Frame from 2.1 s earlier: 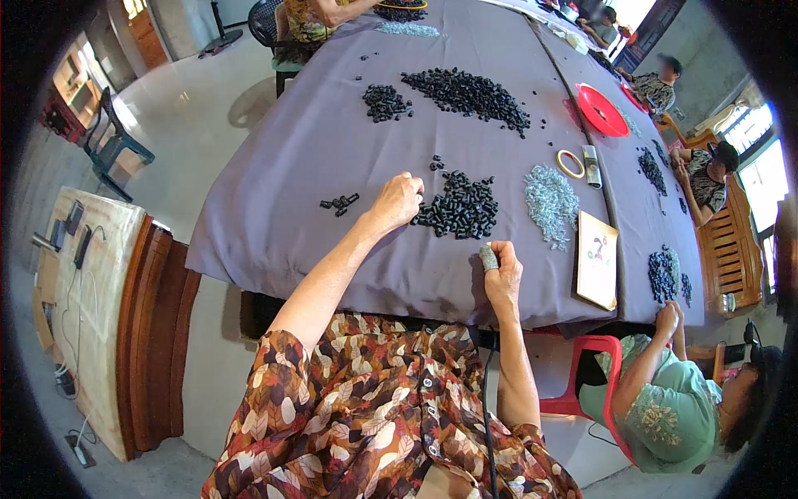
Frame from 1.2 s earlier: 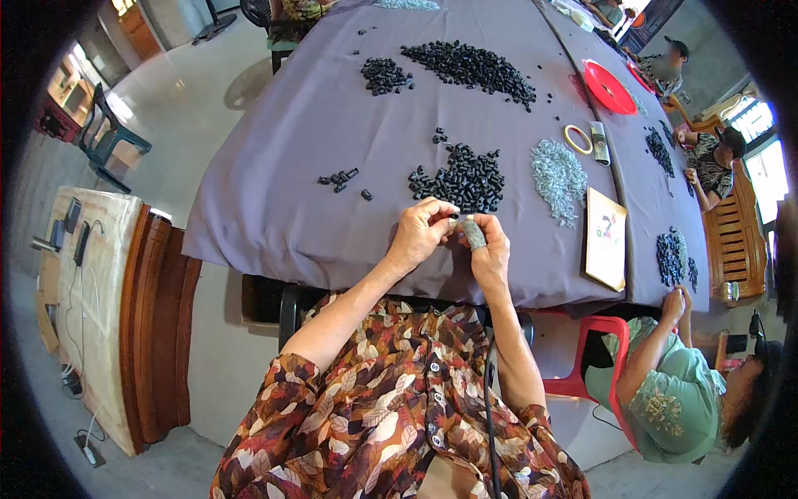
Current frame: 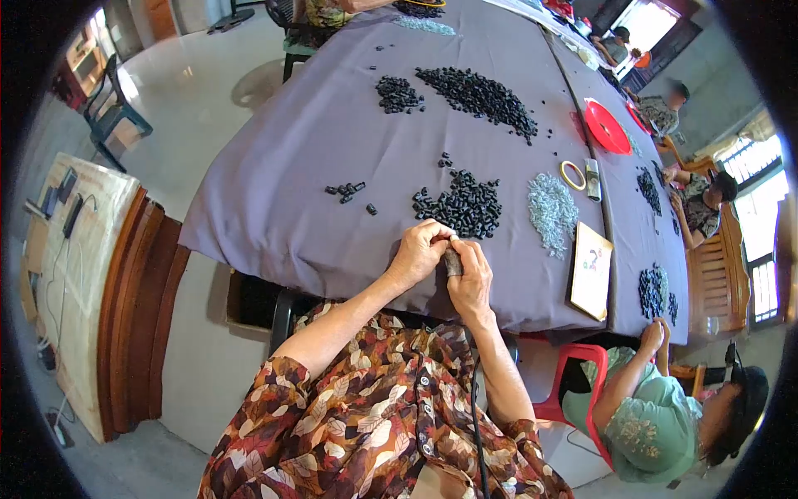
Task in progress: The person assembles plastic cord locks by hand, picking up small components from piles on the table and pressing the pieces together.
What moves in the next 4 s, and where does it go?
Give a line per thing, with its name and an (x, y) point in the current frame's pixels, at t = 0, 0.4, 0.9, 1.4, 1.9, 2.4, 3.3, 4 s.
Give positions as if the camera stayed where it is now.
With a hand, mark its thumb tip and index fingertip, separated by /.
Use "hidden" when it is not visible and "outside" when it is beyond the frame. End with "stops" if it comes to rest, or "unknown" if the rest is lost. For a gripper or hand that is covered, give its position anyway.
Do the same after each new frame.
right hand: (457, 260)/(456, 243) (516, 239)/(517, 231) (497, 230)/(496, 220) (486, 210)/(486, 197) (496, 240)/(484, 213) outside/(543, 472) (551, 304)/(551, 272) (470, 223)/(471, 209)

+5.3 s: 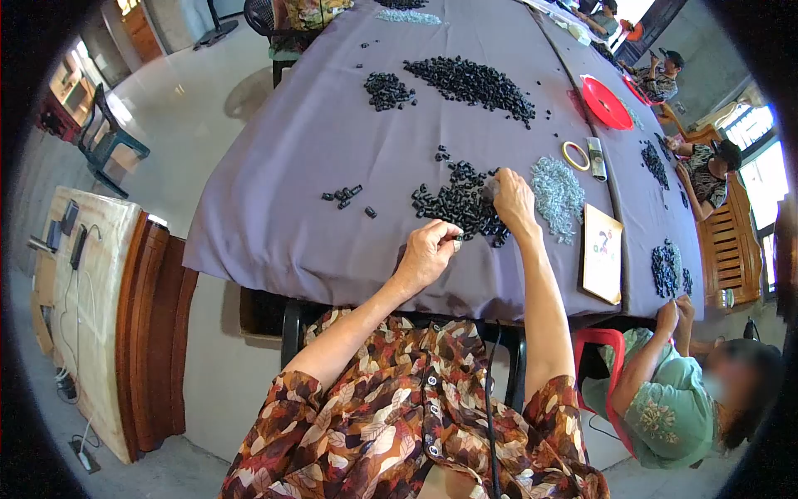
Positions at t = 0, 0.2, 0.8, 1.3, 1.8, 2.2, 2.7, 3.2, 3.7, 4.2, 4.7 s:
black plastic cord lock body: (458, 237) (458, 238) (462, 238) (463, 237) (463, 237) (463, 236) (462, 239) (461, 239) (460, 244) (460, 251) (459, 254)
left hand: (457, 242)/(457, 235) (455, 242)/(458, 236) (456, 240)/(461, 235) (458, 239)/(463, 234) (460, 239)/(465, 234) (460, 238)/(461, 235) (460, 238)/(460, 239) (459, 238)/(458, 239) (458, 241)/(458, 243) (458, 249)/(457, 250) (458, 251)/(457, 254)
right hand: (502, 184)/(501, 179) (506, 192)/(509, 190) (472, 239)/(467, 236) (472, 239)/(468, 234) (472, 240)/(468, 235) (471, 242)/(467, 235) (470, 244)/(466, 238) (468, 244)/(467, 239) (465, 248)/(468, 247) (467, 248)/(473, 246) (465, 252)/(473, 251)

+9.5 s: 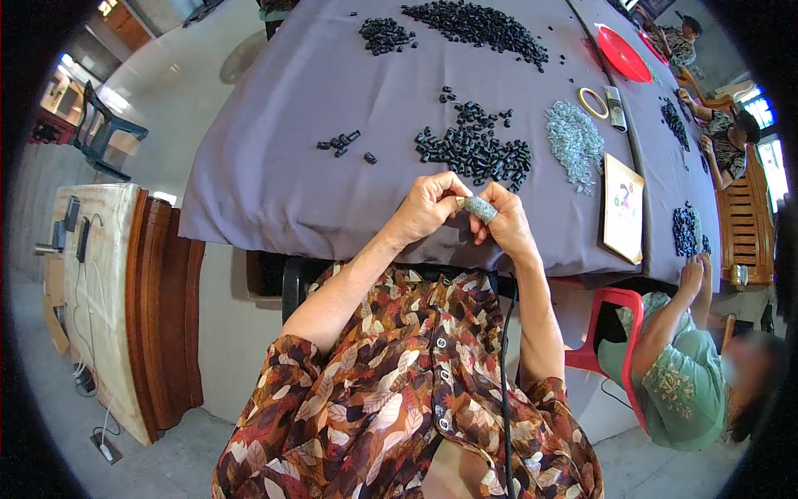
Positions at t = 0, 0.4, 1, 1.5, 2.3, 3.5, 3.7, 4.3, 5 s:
left hand: (467, 199)/(466, 200) (469, 196)/(467, 198) (462, 205)/(465, 205) (467, 198)/(467, 198) (464, 191)/(466, 194) (466, 191)/(466, 187) (465, 191)/(463, 184) stops
right hand: (473, 203)/(477, 209) (471, 199)/(478, 207) (469, 205)/(480, 213) (470, 202)/(480, 211) (469, 194)/(476, 205) (472, 204)/(477, 197) (482, 210)/(474, 195) (472, 197)/(475, 196) (480, 191)/(474, 185)

